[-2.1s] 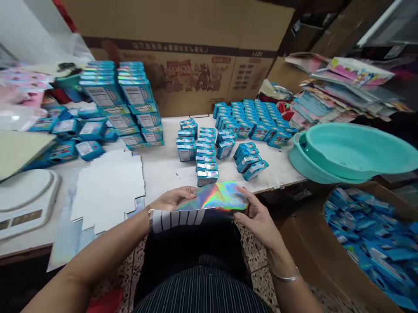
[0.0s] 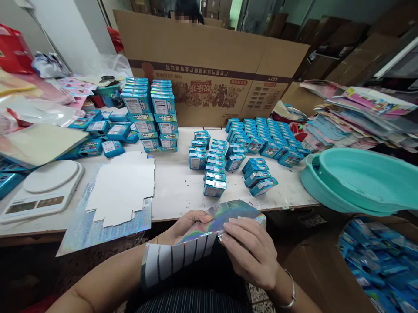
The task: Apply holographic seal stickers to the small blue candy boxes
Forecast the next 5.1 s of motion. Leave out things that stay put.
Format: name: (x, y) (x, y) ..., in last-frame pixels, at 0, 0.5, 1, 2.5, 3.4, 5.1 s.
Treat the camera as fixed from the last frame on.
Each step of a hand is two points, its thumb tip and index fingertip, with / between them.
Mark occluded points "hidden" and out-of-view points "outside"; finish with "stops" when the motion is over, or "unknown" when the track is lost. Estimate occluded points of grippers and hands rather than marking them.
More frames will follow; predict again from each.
right hand: (231, 242)/(221, 240) (228, 237)/(227, 226) (239, 234)/(230, 227) (241, 232)/(236, 232) (238, 229)/(235, 224) (225, 234)/(220, 240)

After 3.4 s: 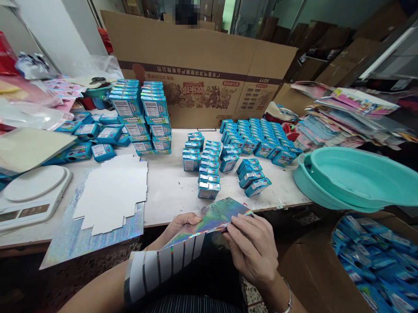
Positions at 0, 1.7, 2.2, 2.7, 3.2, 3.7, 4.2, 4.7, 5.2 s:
holographic sticker sheet: (193, 239) (192, 235) (189, 232) (137, 200) stops
holographic seal sticker: hidden hidden hidden hidden hidden (273, 165) (252, 167) (251, 165) (249, 168)
holographic seal sticker: hidden hidden hidden hidden (255, 163) (236, 166) (231, 152) stops
right hand: (230, 232)/(226, 228) (216, 239)/(211, 244) (237, 225)/(232, 231) (255, 150)/(258, 153) (269, 159)/(268, 163) (280, 162)/(280, 165) (256, 161)/(258, 164) (255, 161)/(257, 163) (254, 167)/(254, 168)

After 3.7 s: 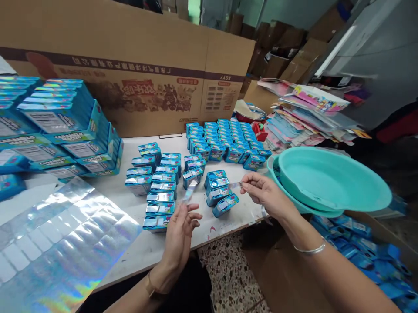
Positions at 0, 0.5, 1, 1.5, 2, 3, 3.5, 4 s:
holographic seal sticker: (234, 185) (213, 183) (213, 180) (214, 182) stops
holographic seal sticker: hidden (241, 196) (242, 193) hidden hidden (213, 171) (212, 173) (210, 172)
holographic seal sticker: (189, 192) (188, 170) (186, 168) (189, 166) (192, 169) (185, 155) (190, 157) (193, 158)
left hand: (193, 205)/(193, 202) (206, 182)/(187, 173) (207, 181)/(185, 169) (207, 182)/(190, 168) (207, 186)/(192, 171) (210, 177)/(190, 162) (208, 177)/(190, 160) (203, 177)/(193, 159)
right hand: (239, 185)/(242, 185) (216, 179)/(221, 181) (217, 178)/(220, 179) (220, 181)/(220, 183) (221, 180)/(223, 176) (222, 158)/(224, 157) (217, 176)/(214, 164) (219, 169)/(206, 157)

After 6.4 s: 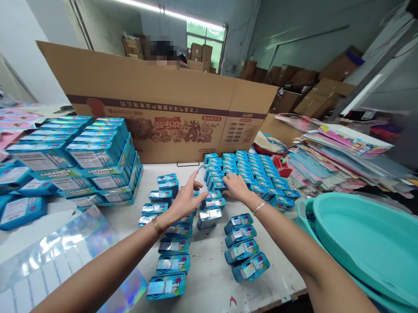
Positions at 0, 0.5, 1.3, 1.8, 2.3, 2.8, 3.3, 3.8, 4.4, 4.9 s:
holographic sticker sheet: (65, 265) (65, 265) (65, 265) (65, 265) (65, 265) (65, 265) (65, 265) (65, 265) (83, 293) (79, 287)
small blue candy box: hidden (229, 186) (250, 282) (252, 290) stops
holographic seal sticker: (199, 168) (170, 186) outside outside (252, 299) (252, 293) (252, 292) (249, 299) stops
left hand: (206, 193)/(199, 170) (183, 218)/(174, 191) outside outside (248, 292)/(239, 312) (247, 289)/(241, 305) (248, 291)/(242, 311) (247, 306)/outside outside (85, 262)/(82, 229)
right hand: (224, 192)/(224, 183) (233, 188)/(235, 188) (238, 288)/(261, 270) outside (258, 289)/(257, 299) (255, 279)/(255, 293) (260, 279)/(259, 274) (265, 285)/(257, 265) outside/(112, 281) (94, 250)/(100, 229)

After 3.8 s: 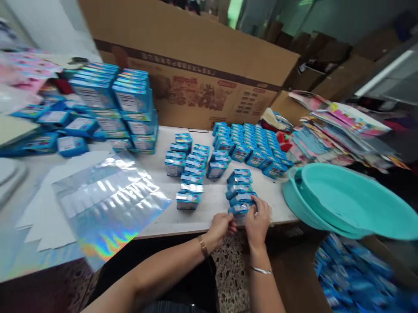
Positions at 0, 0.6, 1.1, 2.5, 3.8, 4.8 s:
holographic sticker sheet: (110, 204) (120, 206) (115, 206) (125, 276) (114, 288) (100, 306)
left hand: (242, 215)/(237, 226) (57, 203)/(49, 196) (128, 184)/(121, 164) (142, 279)/(151, 270) (135, 283)/(171, 263) outside
right hand: (256, 207)/(252, 198) (146, 209)/(151, 193) (135, 176)/(137, 164) (168, 248)/(153, 244) (176, 266)/(156, 260) (178, 270)/(160, 275)

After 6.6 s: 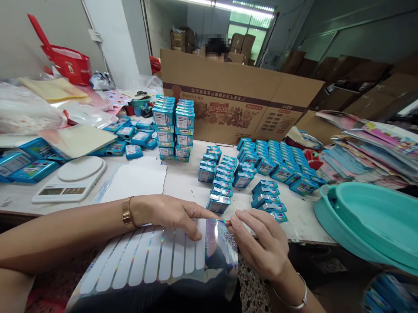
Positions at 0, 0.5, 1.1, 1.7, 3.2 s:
holographic sticker sheet: (165, 257) (164, 256) (164, 255) (163, 247) (164, 250)
left hand: (200, 249)/(227, 239) (200, 245)/(227, 235) (199, 245)/(226, 234) (198, 228)/(221, 220) (200, 233)/(221, 227)
right hand: (235, 225)/(231, 221) (238, 226)/(226, 219) (234, 226)/(225, 224) (230, 231)/(218, 228) (231, 220)/(217, 203)

